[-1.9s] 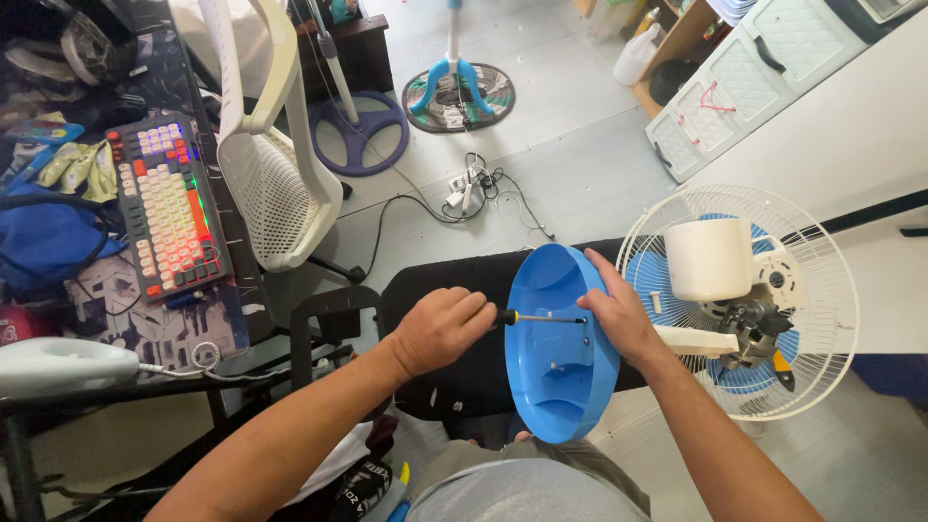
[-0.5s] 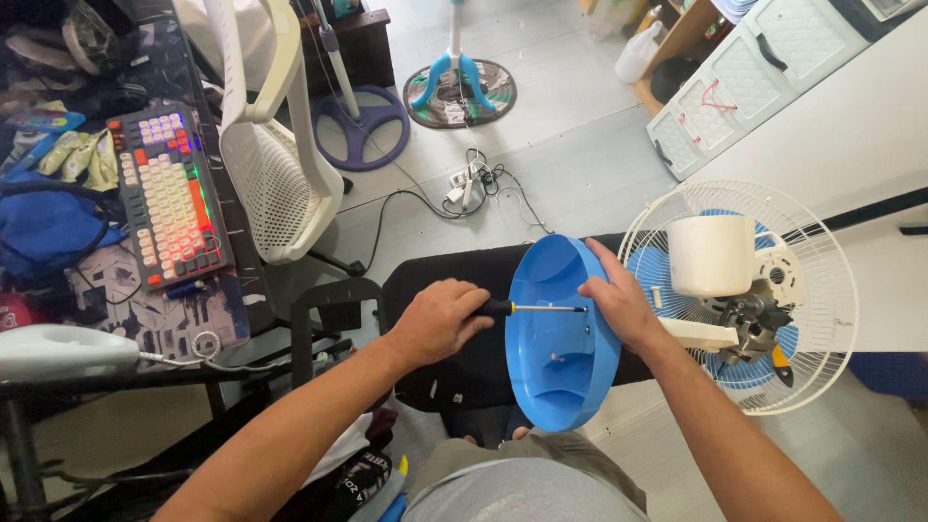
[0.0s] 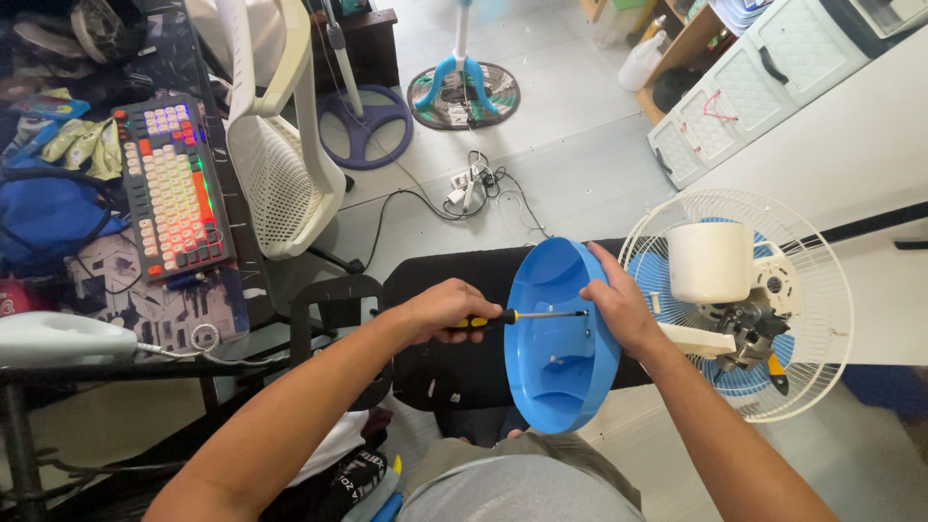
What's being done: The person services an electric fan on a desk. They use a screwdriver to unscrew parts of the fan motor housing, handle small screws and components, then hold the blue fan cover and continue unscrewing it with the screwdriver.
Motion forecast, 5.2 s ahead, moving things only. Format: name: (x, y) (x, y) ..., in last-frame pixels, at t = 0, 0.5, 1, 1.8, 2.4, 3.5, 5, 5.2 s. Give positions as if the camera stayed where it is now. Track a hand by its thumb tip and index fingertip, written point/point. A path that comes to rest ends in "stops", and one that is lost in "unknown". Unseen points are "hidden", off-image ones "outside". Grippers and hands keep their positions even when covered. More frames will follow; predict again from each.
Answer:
black and yellow screwdriver: (515, 316) (520, 314) (519, 316) (518, 318) (519, 317) (514, 292) (528, 280) (431, 295)
left hand: (496, 318)/(488, 319) (496, 320)/(488, 311) (490, 327)/(480, 314) (492, 332)/(475, 314) (503, 328)/(487, 308) (511, 338)/(504, 327) (549, 296)/(545, 308) (450, 303)/(444, 309)
right hand: (587, 288)/(588, 248) (592, 293)/(591, 250) (586, 297)/(589, 254) (583, 297)/(590, 250) (595, 328)/(592, 312) (591, 306)/(581, 290) (609, 282)/(599, 261) (610, 289)/(602, 268)

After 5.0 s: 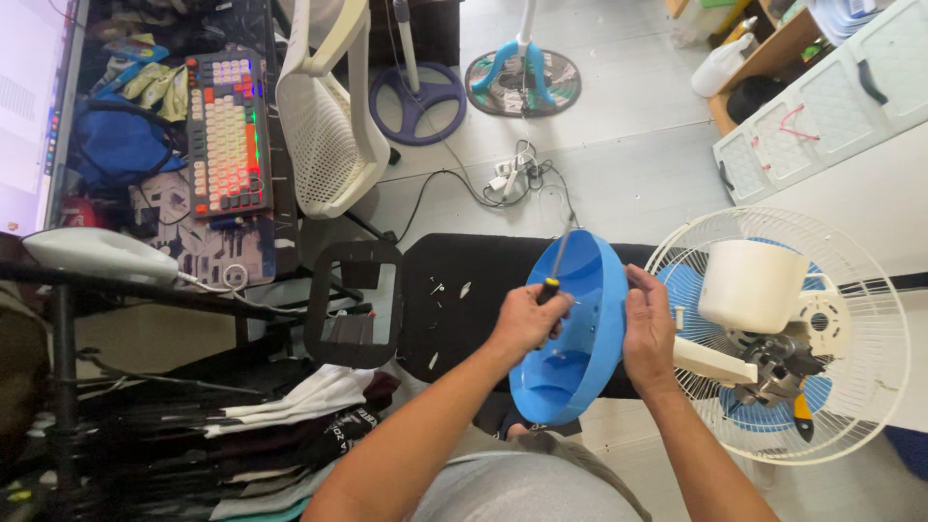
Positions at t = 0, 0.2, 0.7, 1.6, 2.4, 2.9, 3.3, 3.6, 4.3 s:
black and yellow screwdriver: (554, 276) (456, 275) (427, 290) (542, 344) (542, 344) (541, 341) (543, 341) (546, 339) (545, 330)
blue plastic fan base cover: (571, 329) (570, 331) (579, 336) (596, 340) (592, 343) (590, 340) stops
left hand: (572, 295)/(567, 307) (472, 286)/(466, 291) (434, 300)/(424, 295) (516, 362)/(532, 334) (516, 363)/(533, 335) (513, 358)/(530, 332) (514, 359)/(533, 333) (513, 351)/(535, 341) (515, 338)/(524, 319)
right hand: (637, 291)/(631, 268) (636, 298)/(633, 275) (649, 307)/(645, 283) (670, 330)/(676, 299) (662, 332)/(668, 302) (661, 327)/(664, 297) (662, 328)/(663, 298) (660, 327)/(661, 295) (654, 327)/(657, 296)

